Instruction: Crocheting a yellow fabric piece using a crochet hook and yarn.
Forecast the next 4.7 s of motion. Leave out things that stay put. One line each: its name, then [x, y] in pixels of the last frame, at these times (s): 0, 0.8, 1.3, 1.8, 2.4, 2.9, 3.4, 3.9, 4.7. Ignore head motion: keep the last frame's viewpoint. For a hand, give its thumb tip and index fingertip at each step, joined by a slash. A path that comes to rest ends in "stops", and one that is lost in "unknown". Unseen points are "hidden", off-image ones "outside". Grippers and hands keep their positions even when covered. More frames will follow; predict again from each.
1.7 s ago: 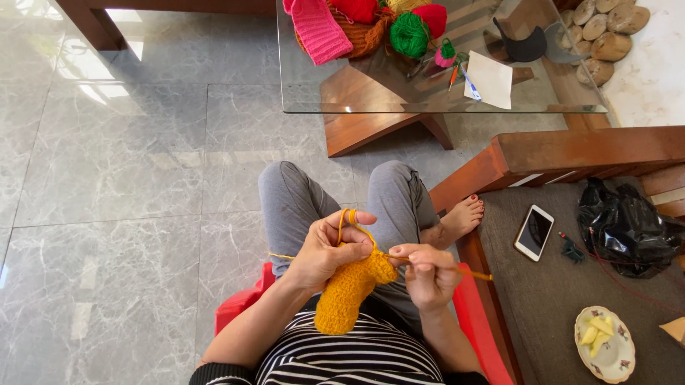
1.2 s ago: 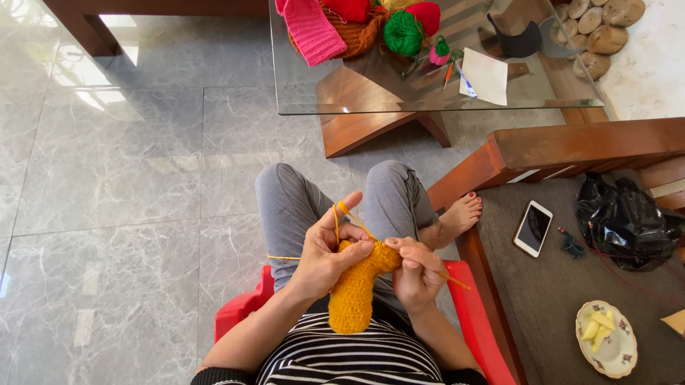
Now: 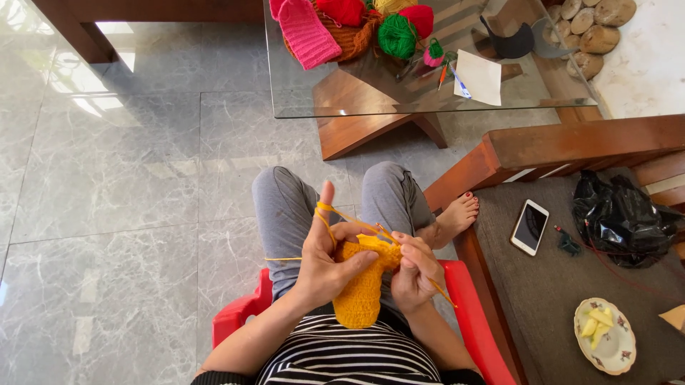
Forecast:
yellow crocheted piece: [362, 280] [353, 273] [354, 267] [360, 276] [343, 292] [333, 297] [336, 293] [330, 292] [339, 280]
orange crochet hook: [416, 266] [399, 265] [406, 288] [395, 258] [408, 229] [397, 229] [391, 229] [403, 239] [362, 274]
left hand: [381, 255]/[330, 181] [349, 233]/[291, 192] [343, 261]/[359, 223] [370, 252]/[348, 199] [358, 267]/[351, 212] [348, 264]/[349, 218] [353, 269]/[346, 210] [352, 271]/[350, 217] [346, 249]/[343, 222]
right hand: [409, 261]/[402, 249] [387, 255]/[381, 248] [397, 275]/[393, 268] [386, 248]/[382, 242] [413, 226]/[403, 230] [401, 227]/[394, 231] [396, 222]/[390, 226] [394, 240]/[387, 242] [347, 257]/[343, 253]

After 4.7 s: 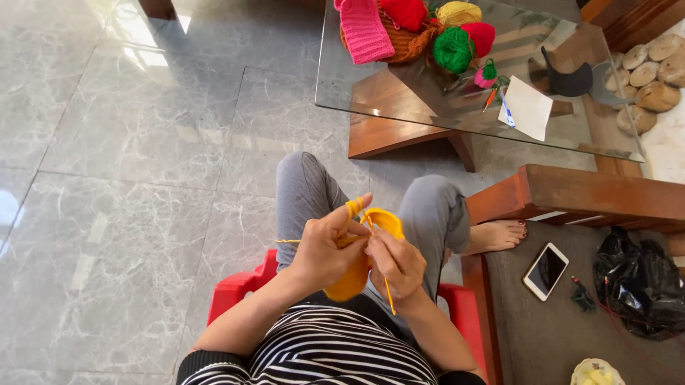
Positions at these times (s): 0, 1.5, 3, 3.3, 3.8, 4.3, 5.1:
yellow crocheted piece: [355, 267] [358, 283] [367, 279] [357, 286] [355, 282] [363, 282] [356, 288]
orange crochet hook: [381, 266] [428, 256] [410, 271] [400, 279] [429, 283] [410, 287] [407, 276]
left hand: [368, 239]/[372, 212] [381, 256]/[373, 242] [384, 255]/[374, 206] [386, 274]/[380, 200] [375, 250]/[386, 219] [360, 243]/[383, 237] [384, 251]/[387, 217]
right hand: [369, 246]/[366, 241] [425, 253]/[417, 254] [395, 258]/[392, 254] [390, 268]/[384, 269] [418, 278]/[411, 268] [393, 276]/[395, 265] [389, 258]/[386, 253]

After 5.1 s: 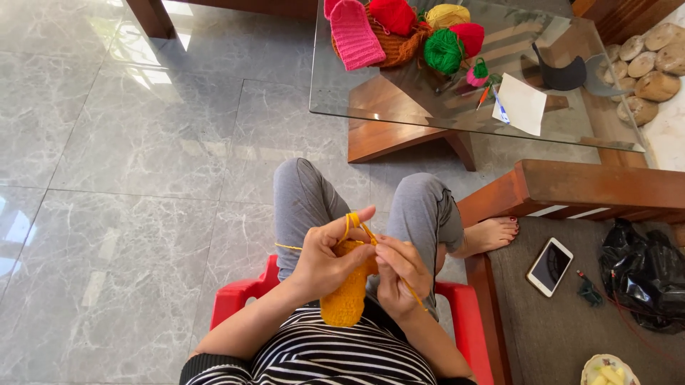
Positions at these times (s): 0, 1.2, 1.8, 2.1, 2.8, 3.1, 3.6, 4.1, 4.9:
yellow crocheted piece: [347, 284] [347, 281] [349, 283] [348, 283] [343, 284] [339, 285] [325, 287] [341, 287] [339, 286]
orange crochet hook: [396, 271] [407, 262] [405, 265] [414, 263] [415, 282] [409, 289] [411, 294] [417, 267] [434, 280]
left hand: [374, 247]/[375, 214] [372, 256]/[373, 216] [378, 256]/[372, 203] [372, 252]/[371, 207] [364, 247]/[373, 220] [362, 247]/[373, 222] [355, 250]/[368, 242] [366, 253]/[376, 223] [362, 258]/[373, 233]
right hand: [378, 253]/[375, 249] [395, 258]/[389, 251] [395, 261]/[390, 253] [409, 262]/[401, 254] [407, 273]/[403, 274] [402, 279]/[393, 281] [399, 291]/[392, 287] [411, 266]/[403, 263] [419, 278]/[410, 273]

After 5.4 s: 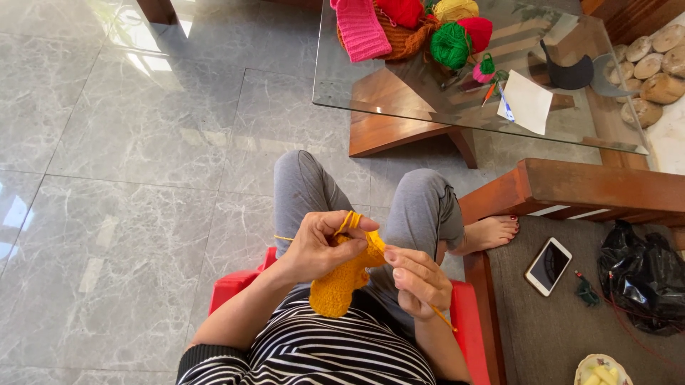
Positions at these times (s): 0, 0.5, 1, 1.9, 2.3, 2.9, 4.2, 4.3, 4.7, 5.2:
yellow crocheted piece: [340, 278] [345, 279] [359, 280] [375, 277] [361, 282] [365, 273] [351, 281] [351, 282] [342, 284] [345, 292]
orange crochet hook: [415, 287] [412, 262] [414, 257] [442, 272] [421, 280] [402, 276] [427, 290] [429, 293] [424, 299] [429, 283]
left hand: [365, 240]/[377, 228] [372, 248]/[380, 216] [355, 241]/[370, 231] [358, 218]/[345, 219] [375, 297]/[355, 182] [381, 251]/[346, 187] [370, 252]/[367, 187] [375, 253]/[369, 186] [363, 251]/[377, 204] [370, 268]/[388, 215]
right hand: [406, 280]/[399, 276] [411, 259]/[404, 257] [416, 256]/[410, 252] [432, 265]/[430, 264] [409, 271]/[404, 267] [387, 264]/[386, 255] [416, 279]/[413, 272] [419, 284]/[416, 274] [413, 287]/[410, 285] [420, 284]/[415, 277]

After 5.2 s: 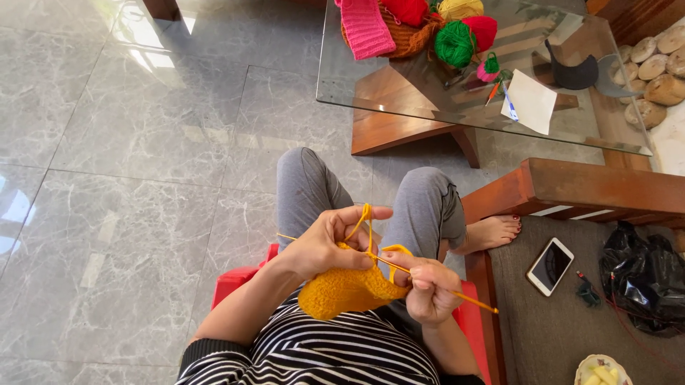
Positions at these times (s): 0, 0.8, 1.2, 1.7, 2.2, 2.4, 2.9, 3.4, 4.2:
yellow crocheted piece: [348, 290] [337, 291] [337, 288] [340, 288] [345, 285] [345, 284] [345, 282] [350, 280] [356, 276]
orange crochet hook: [432, 282] [432, 291] [430, 288] [442, 267] [437, 254] [437, 253] [437, 255] [425, 252] [413, 249]
left hand: [373, 266]/[391, 213] [364, 271]/[396, 241] [368, 263]/[385, 224] [370, 264]/[384, 226] [375, 263]/[382, 228] [374, 260]/[378, 228] [377, 256]/[377, 238] [385, 257]/[383, 234] [387, 254]/[389, 213]
right hand: [422, 282]/[418, 276] [417, 283]/[412, 283] [414, 274]/[411, 279] [437, 272]/[425, 265] [434, 255]/[423, 252] [436, 254]/[427, 251] [433, 256]/[422, 256] [424, 250]/[413, 248] [406, 245]/[396, 242]

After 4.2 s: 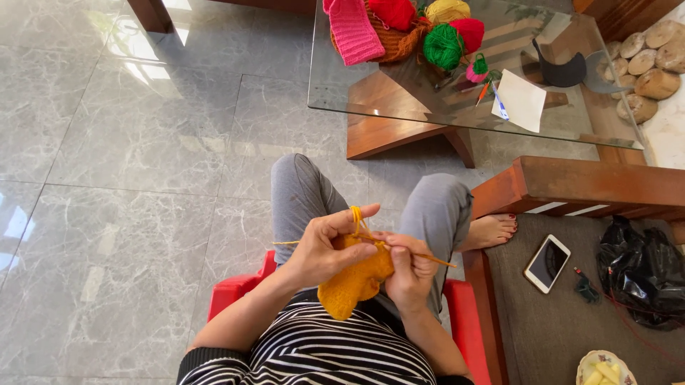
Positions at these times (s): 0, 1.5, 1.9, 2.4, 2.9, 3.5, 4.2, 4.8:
yellow crocheted piece: [351, 278] [303, 257] [298, 257] [305, 259] [325, 247] [326, 253] [330, 260] [330, 267]
orange crochet hook: [407, 249] [374, 196] [369, 195] [365, 219] [348, 225] [368, 256] [373, 245] [402, 252]
left hand: [380, 254]/[381, 215] [310, 226]/[304, 178] [306, 229]/[302, 194] [312, 225]/[310, 207] [320, 213]/[323, 211] [335, 217]/[334, 196] [349, 230]/[343, 186] [336, 228]/[339, 214]
right hand: [399, 246]/[390, 243] [380, 194]/[366, 190] [369, 195]/[359, 191] [347, 216]/[337, 212] [331, 220]/[325, 211] [344, 241]/[345, 231] [362, 233]/[361, 226] [391, 248]/[388, 235]

